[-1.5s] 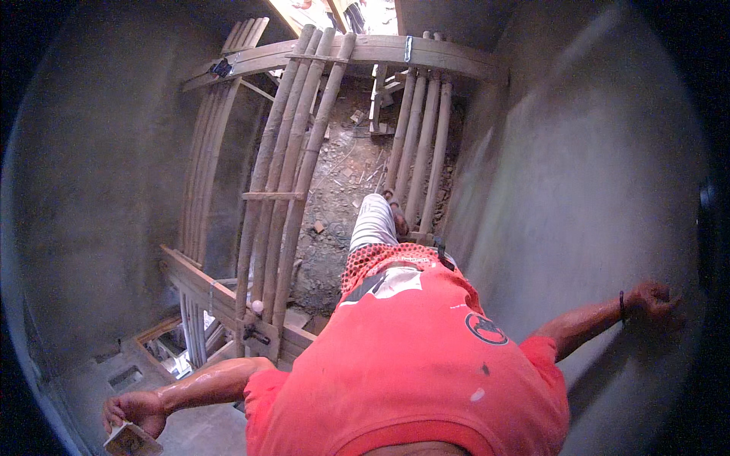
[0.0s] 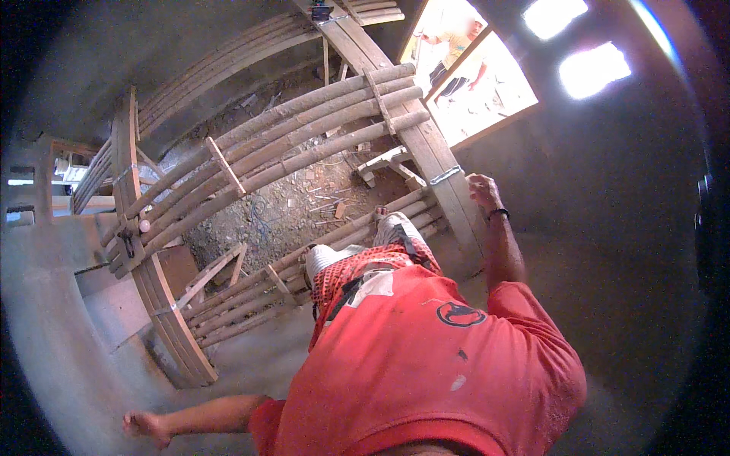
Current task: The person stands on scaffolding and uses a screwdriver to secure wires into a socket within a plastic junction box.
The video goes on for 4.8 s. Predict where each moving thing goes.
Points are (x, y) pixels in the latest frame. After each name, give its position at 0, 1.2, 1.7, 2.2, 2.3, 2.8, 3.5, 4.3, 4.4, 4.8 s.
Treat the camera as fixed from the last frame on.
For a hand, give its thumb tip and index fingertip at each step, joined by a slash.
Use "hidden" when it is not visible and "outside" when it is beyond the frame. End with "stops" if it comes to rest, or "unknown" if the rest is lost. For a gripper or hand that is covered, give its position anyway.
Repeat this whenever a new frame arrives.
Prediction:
screwdriver with red and clear handle: hidden hidden hidden hidden (456, 73) (458, 69) (433, 107) (397, 146) (395, 154) (364, 206)
left hand: (157, 452)/(132, 439) (328, 202)/(331, 204) (375, 270)/(374, 277) (394, 253)/(393, 261) (394, 250)/(393, 259) (383, 231)/(380, 239) (406, 79)/(402, 83) (349, 144)/(354, 147) (349, 154)/(354, 155) (313, 220)/(313, 214)
right hand: (469, 184)/(467, 178) (482, 171)/(475, 171) (465, 92)/(463, 95) (462, 75)/(463, 80) (457, 72)/(456, 77) (459, 77)/(458, 76) (449, 123)/(437, 122) (419, 153)/(398, 142) (417, 162)/(394, 149) (386, 204)/(357, 203)

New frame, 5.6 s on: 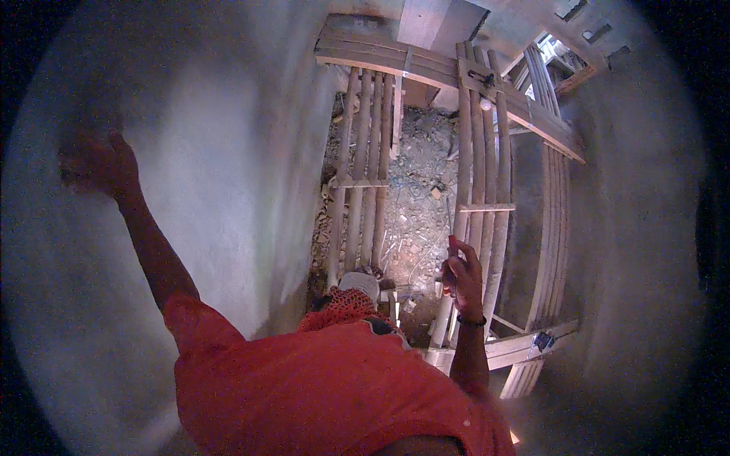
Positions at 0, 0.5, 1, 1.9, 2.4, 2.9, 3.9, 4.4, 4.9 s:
white plastic socket box on a cable: outside outside outside outside outside outside outside (571, 13) outside
screwdriver with red and clear handle: (453, 247) (470, 231) (475, 171) outside outside outside outside outside outside
left hand: (119, 130)/(90, 129) (126, 129)/(97, 117) (142, 59)/(108, 55) (153, 10)/(122, 13) (124, 32)/(93, 45) (168, 6)/(147, 0) outside outside outside
right hand: (453, 260)/(453, 245) (468, 240)/(470, 226) (474, 174)/(475, 168) outside outside outside outside outside outside

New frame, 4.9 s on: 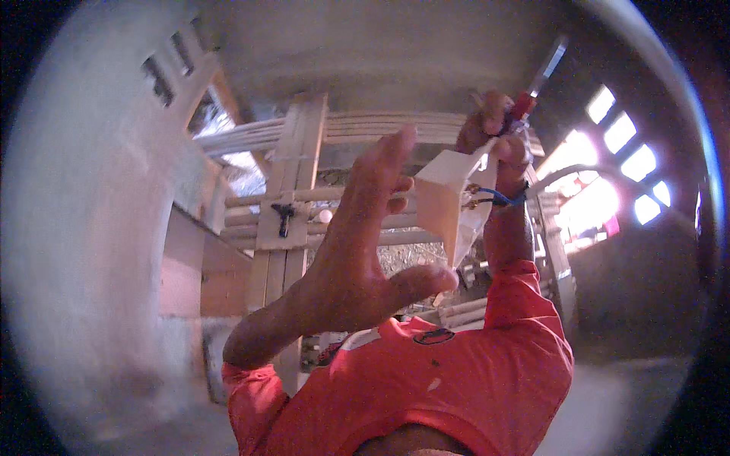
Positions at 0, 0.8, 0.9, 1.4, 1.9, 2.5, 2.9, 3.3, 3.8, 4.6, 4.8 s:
white plastic socket box on a cable: (454, 203) (495, 229) (508, 234) (560, 237) (582, 227) (579, 210) (581, 208) (579, 209) (576, 202) (574, 206) (575, 210)
screwdriver with red and clear handle: (524, 106) (511, 292) (534, 317) (534, 334) (541, 292) (533, 269) stops
left hand: (448, 287)/(400, 136) (470, 306)/(511, 176) (482, 303)/(529, 180) (537, 290)/(568, 175) (541, 276)/(566, 145) (529, 256)/(544, 121) (531, 254)/(550, 123) (531, 255)/(558, 127) (529, 246)/(559, 130) (524, 249)/(564, 137) (521, 250)/(565, 142)
right hand: (508, 145)/(485, 121) (497, 316)/(512, 294) (515, 341)/(532, 324) (516, 382)/(543, 380) (525, 348)/(552, 344) (526, 324)/(550, 319) (528, 322)/(551, 314) (528, 322)/(552, 314) (535, 320)/(554, 307) (521, 318)/(546, 299) (528, 319)/(550, 297)

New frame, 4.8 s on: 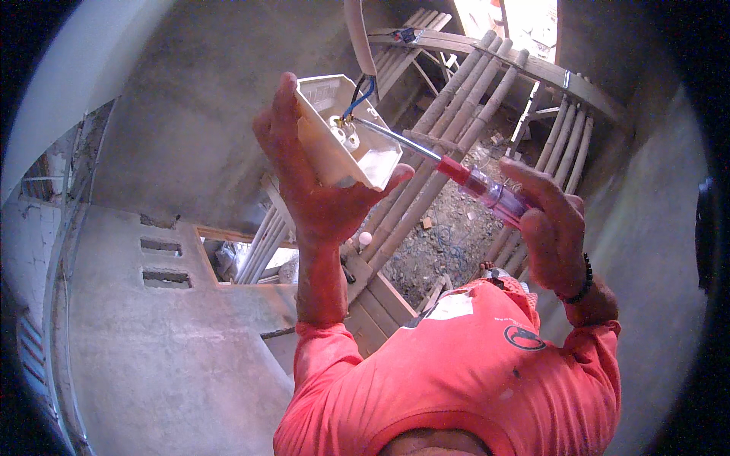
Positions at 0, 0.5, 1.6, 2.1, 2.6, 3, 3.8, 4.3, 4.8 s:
white plastic socket box on a cable: (346, 133) (343, 134) (343, 136) (344, 143) (350, 149) (353, 155) (355, 163) (348, 161) (345, 161)
screwdriver with red and clear handle: (453, 170) (460, 160) (458, 163) (463, 169) (468, 170) (470, 185) (469, 171) (463, 175) (463, 169)
left hand: (418, 177)/(292, 85) (421, 176)/(285, 91) (421, 168)/(277, 103) (421, 173)/(278, 110) (429, 182)/(283, 113) (430, 193)/(286, 119) (424, 185)/(289, 127) (423, 186)/(279, 130) (421, 182)/(278, 131)
right hand: (504, 219)/(502, 178) (518, 200)/(522, 154) (549, 229)/(563, 192) (540, 237)/(559, 188) (550, 233)/(569, 188) (533, 265)/(571, 230) (546, 213)/(558, 179) (538, 220)/(560, 194) (535, 222)/(557, 189)

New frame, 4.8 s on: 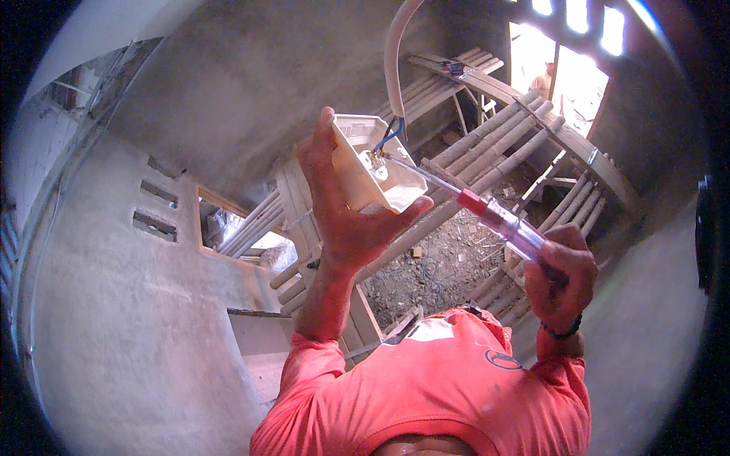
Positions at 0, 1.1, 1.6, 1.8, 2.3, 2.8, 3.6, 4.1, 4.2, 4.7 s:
white plastic socket box on a cable: (375, 164) (398, 173) (407, 179) (410, 179) (425, 175) (443, 162) (447, 153) (450, 156) (449, 155) (447, 150)
screwdriver with red and clear handle: (472, 203) (492, 226) (501, 232) (505, 231) (516, 228) (534, 216) (542, 202) (547, 198) (546, 193) (546, 190)
left hand: (433, 203)/(328, 119) (456, 225)/(355, 119) (462, 229)/(365, 124) (463, 225)/(368, 126) (471, 226)/(372, 122) (491, 217)/(394, 112) (496, 204)/(408, 107) (497, 216)/(403, 117) (497, 214)/(402, 117) (495, 205)/(399, 113)
right hand: (521, 266)/(548, 242) (533, 314)/(564, 295) (542, 299)/(574, 292) (546, 299)/(580, 281) (558, 324)/(602, 287) (576, 304)/(610, 278) (593, 256)/(609, 212) (580, 237)/(592, 202) (577, 232)/(590, 200) (573, 225)/(587, 189)

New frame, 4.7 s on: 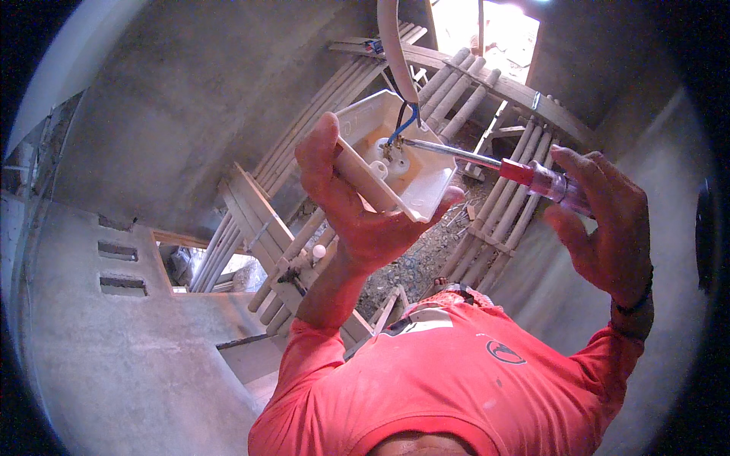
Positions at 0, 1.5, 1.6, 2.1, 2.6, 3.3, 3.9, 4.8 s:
white plastic socket box on a cable: (392, 156) (410, 157) (413, 151) (430, 130) (459, 84) (454, 44) (459, 53) (470, 41)
screwdriver with red and clear handle: (517, 172) (541, 173) (543, 166) (564, 150) (594, 107) (584, 73) (583, 99) (581, 78)
left hand: (461, 202)/(323, 126) (480, 205)/(328, 110) (485, 205)/(329, 105) (505, 187)/(345, 87) (527, 145)/(383, 21) (536, 108)/outside (541, 114)/(375, 2) (529, 100)/(412, 2)
right hand: (553, 205)/(564, 165) (586, 202)/(590, 163) (592, 201)/(596, 161) (616, 184)/(615, 145) (636, 150)/(639, 106) (623, 124)/(628, 82) (611, 139)/(620, 109) (623, 112)/(614, 74)

